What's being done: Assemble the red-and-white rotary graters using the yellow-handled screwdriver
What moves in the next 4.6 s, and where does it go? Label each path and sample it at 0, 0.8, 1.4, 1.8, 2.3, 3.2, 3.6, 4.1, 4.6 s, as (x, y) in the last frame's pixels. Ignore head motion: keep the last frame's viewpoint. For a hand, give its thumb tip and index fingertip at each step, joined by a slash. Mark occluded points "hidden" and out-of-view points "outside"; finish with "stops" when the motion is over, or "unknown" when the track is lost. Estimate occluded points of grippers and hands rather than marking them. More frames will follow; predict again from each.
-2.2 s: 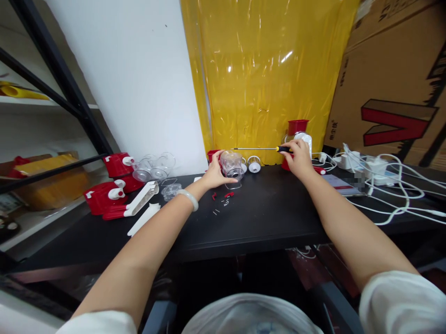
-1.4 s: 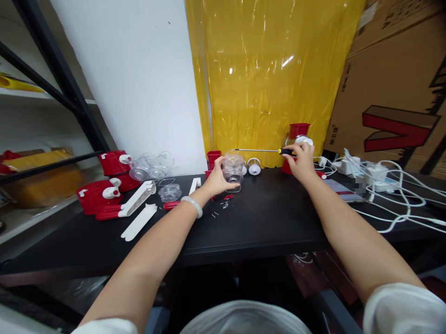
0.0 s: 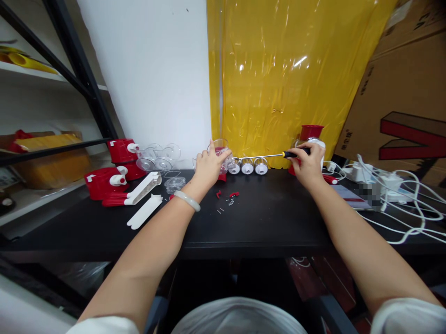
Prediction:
yellow and black screwdriver: (278, 155) (276, 157) (274, 158) (273, 159) (272, 163) stops
clear plastic grater housing: (223, 157) (223, 158) (225, 160) (227, 162) stops
right hand: (291, 158)/(287, 152) (288, 159)/(285, 153) (286, 160)/(283, 154) (285, 158)/(282, 152) (292, 155)/(295, 149) (294, 151)/(293, 154) (296, 153)/(298, 154) (298, 150)/(299, 159) (297, 153)/(297, 154)

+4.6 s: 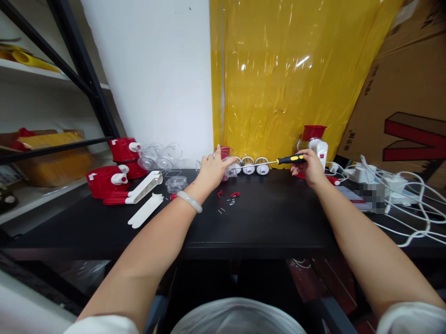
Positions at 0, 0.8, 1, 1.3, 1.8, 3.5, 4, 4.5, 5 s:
right hand: (299, 154)/(299, 154) (303, 149)/(297, 157) (300, 153)/(296, 154) (299, 152)/(299, 153) (307, 149)/(299, 156) (311, 147)/(296, 159) (303, 153)/(297, 155) (302, 149)/(297, 160) (297, 156)/(292, 158)

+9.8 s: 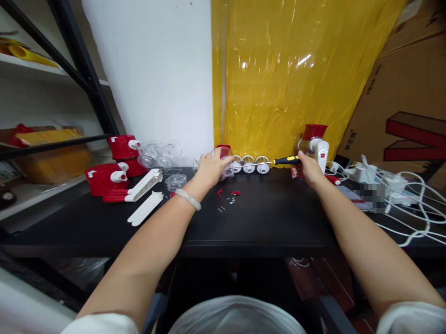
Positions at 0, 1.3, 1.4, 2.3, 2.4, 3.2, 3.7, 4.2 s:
right hand: (298, 150)/(295, 164) (299, 152)/(289, 157) (298, 152)/(292, 156) (298, 151)/(298, 163) (299, 151)/(299, 165) (297, 151)/(298, 156) (299, 149)/(300, 161) (299, 150)/(301, 160)

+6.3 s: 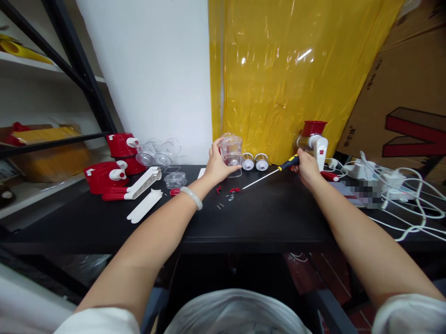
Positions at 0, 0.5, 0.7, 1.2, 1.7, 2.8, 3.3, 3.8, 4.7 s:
clear plastic grater housing: (231, 152) (234, 160) (234, 160) (236, 162) stops
left hand: (238, 167)/(222, 138) (240, 174)/(227, 147) (241, 175)/(228, 148) (243, 177)/(229, 149) (244, 177)/(231, 148) (234, 154)/(226, 150) (240, 184)/(236, 180) (238, 183)/(236, 182) (236, 184)/(234, 184)
right hand: (297, 146)/(298, 158) (289, 151)/(291, 162) (290, 150)/(291, 161) (290, 151)/(291, 161) (290, 150)/(291, 161) (301, 145)/(298, 157) stops

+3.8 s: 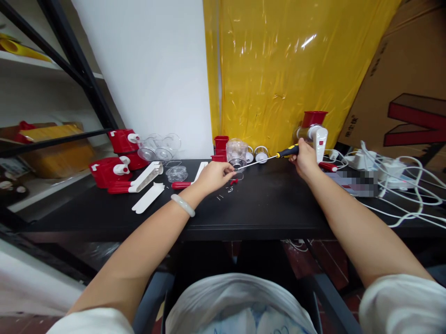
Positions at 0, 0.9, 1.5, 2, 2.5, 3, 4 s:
right hand: (300, 135)/(298, 147) (299, 135)/(298, 148) (298, 136)/(296, 148) (297, 137)/(293, 149) (295, 137)/(292, 147) (294, 138)/(290, 147) (289, 139)/(290, 148)

